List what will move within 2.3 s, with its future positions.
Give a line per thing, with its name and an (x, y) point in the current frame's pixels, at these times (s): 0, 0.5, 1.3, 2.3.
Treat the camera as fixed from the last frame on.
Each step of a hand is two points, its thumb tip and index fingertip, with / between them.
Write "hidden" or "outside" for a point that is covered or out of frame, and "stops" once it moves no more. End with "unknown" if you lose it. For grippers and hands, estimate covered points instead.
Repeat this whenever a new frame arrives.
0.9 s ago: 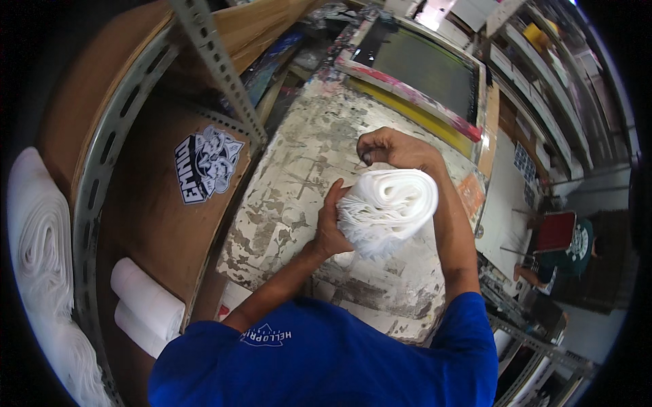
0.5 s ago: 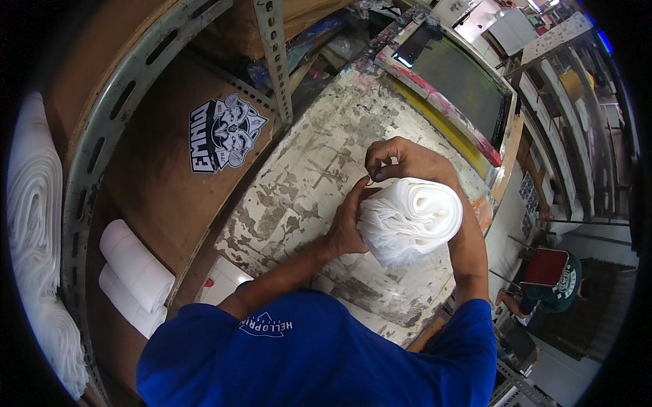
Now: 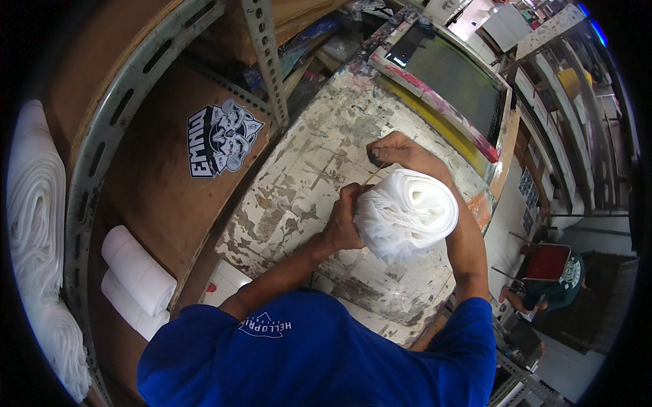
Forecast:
rolled bundle of white fabric bags: (405, 214) (406, 217) (402, 218) (395, 204)
right hand: (372, 161)/(387, 167) (446, 190)/(411, 174) (422, 287)/(422, 277) (458, 222)/(451, 209)

